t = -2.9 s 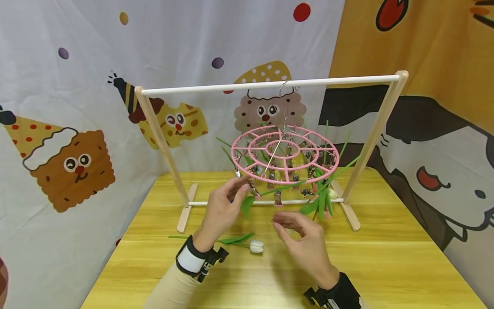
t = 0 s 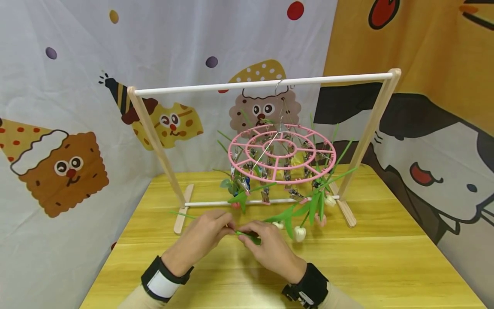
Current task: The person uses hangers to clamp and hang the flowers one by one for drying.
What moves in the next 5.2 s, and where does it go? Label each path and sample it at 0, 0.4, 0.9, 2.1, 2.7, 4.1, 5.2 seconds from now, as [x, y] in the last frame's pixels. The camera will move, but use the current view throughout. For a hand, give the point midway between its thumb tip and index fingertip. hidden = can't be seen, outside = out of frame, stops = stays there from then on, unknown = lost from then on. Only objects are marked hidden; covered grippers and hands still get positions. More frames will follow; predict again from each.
white tulip with green stem: [236, 233] [245, 227] [246, 223] [260, 219] [268, 221] [281, 208] [278, 208]
left hand: [236, 233] [238, 225] [242, 215] [264, 223] [269, 221] [278, 191] [275, 192]
right hand: [238, 237] [246, 233] [248, 231] [268, 215] [276, 214] [293, 206] [298, 203]

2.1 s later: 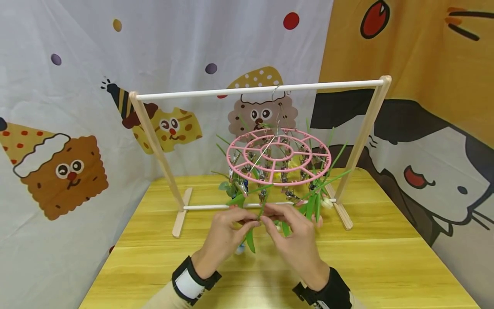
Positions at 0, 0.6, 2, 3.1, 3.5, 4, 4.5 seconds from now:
white tulip with green stem: [257, 220] [265, 221] [277, 209] [274, 208] stops
left hand: [262, 224] [267, 222] [275, 192] stops
right hand: [266, 216] [273, 215] [289, 207] [294, 205] stops

